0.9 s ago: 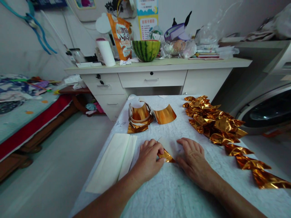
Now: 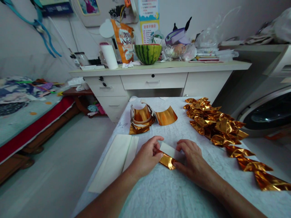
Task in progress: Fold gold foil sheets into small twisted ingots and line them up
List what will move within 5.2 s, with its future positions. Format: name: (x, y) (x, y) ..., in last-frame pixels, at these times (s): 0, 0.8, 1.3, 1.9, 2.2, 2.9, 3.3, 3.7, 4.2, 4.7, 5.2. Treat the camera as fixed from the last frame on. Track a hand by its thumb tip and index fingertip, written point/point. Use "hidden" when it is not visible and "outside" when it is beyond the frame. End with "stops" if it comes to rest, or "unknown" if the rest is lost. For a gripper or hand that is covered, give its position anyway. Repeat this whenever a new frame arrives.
folded gold foil sheet with white backing: (166, 156) (175, 149) (175, 152) (174, 160) (172, 160) stops
left hand: (161, 154)/(165, 141) (163, 158)/(164, 138) (170, 162)/(175, 164) (171, 168)/(172, 170) (170, 168)/(170, 168) (165, 165)/(165, 167) (165, 162)/(165, 166) (164, 162)/(164, 166) (163, 162)/(164, 164) stops
right hand: (175, 160)/(176, 151) (181, 145)/(183, 140) (179, 147)/(184, 142) (180, 155)/(177, 159) (179, 171)/(174, 168) (173, 162)/(173, 166) (174, 160)/(174, 164) (174, 159)/(174, 163) (174, 160)/(173, 161) (171, 161)/(172, 160) (178, 161)/(165, 145)

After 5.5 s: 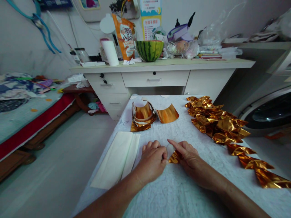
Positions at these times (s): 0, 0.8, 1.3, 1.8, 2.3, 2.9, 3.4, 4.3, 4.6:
folded gold foil sheet with white backing: (173, 155) (175, 151) (177, 142) (173, 145) (173, 144) (171, 150) stops
left hand: (165, 160)/(166, 160) (169, 160)/(165, 156) (167, 149)/(159, 131) (166, 143)/(164, 143) (171, 151)/(169, 140) (165, 148)/(170, 139) (166, 151)/(176, 145) (166, 159)/(168, 162) (164, 161)/(169, 161)
right hand: (182, 158)/(167, 142) (179, 147)/(179, 143) (182, 143)/(184, 143) (177, 150)/(180, 148) (176, 148)/(182, 143) (184, 159)/(175, 154) (173, 163)/(171, 166) (172, 163)/(172, 168) (174, 160)/(173, 163)

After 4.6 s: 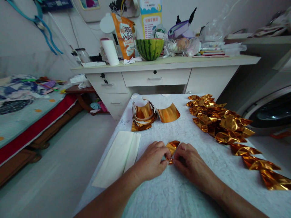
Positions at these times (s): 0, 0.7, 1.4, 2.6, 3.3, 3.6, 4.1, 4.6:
left hand: (165, 161)/(170, 161) (168, 161)/(170, 161) (168, 161)/(170, 161) (167, 161)/(167, 154) (163, 145)/(164, 142) (163, 144)/(168, 146) (165, 148)/(171, 149) (166, 159)/(172, 157)
right hand: (175, 160)/(174, 163) (175, 160)/(175, 164) (174, 159)/(175, 162) (180, 143)/(178, 146) (181, 150)/(180, 142) (180, 154)/(178, 157) (180, 160)/(178, 165) (182, 169)/(177, 168)

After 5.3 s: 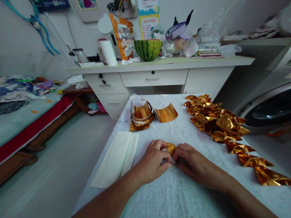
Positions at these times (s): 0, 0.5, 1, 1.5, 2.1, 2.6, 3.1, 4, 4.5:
left hand: (170, 165)/(171, 166) (170, 162)/(170, 163) (170, 159)/(171, 163) (171, 163)/(172, 165) (170, 161)/(171, 164) (170, 160)/(171, 163) (169, 159)/(169, 162) (167, 162)/(170, 159) (165, 161)/(169, 159)
right hand: (181, 164)/(176, 165) (180, 161)/(176, 163) (177, 161)/(176, 162) (176, 159)/(174, 163) (178, 161)/(175, 162) (176, 160)/(175, 162) (177, 160)/(175, 162) (174, 160)/(170, 157) (182, 164)/(173, 160)

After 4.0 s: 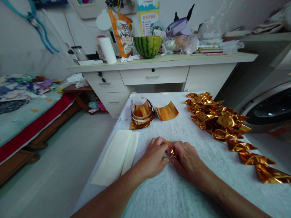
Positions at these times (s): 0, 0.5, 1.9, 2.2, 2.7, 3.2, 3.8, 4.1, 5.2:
left hand: (167, 160)/(170, 157) (165, 159)/(170, 157) (162, 148)/(166, 151) (162, 151)/(168, 153) (163, 151)/(169, 153) (165, 153)/(169, 152) (173, 157)/(169, 159) (172, 158)/(170, 159) (168, 155)/(168, 157)
right hand: (175, 158)/(171, 155) (183, 162)/(174, 158) (181, 153)/(179, 159) (184, 162)/(179, 162) (179, 159)/(178, 163) (183, 154)/(182, 158) (181, 155)/(183, 161) (184, 155)/(180, 156) (182, 153)/(179, 158)

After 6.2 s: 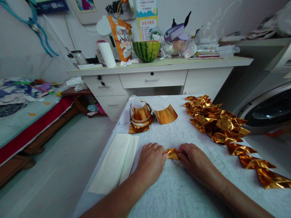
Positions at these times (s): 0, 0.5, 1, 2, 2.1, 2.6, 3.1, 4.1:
left hand: (166, 155)/(163, 157) (165, 154)/(161, 156) (164, 155)/(163, 157) (166, 156)/(166, 157) (164, 156)/(165, 157) (162, 156)/(163, 158) (161, 157)/(164, 158) (166, 154)/(169, 155)
right hand: (180, 153)/(180, 158) (180, 153)/(181, 155) (179, 152)/(178, 157) (171, 155)/(174, 155) (172, 155)/(175, 155) (180, 153)/(179, 150) (186, 152)/(180, 147) (183, 156)/(180, 157)

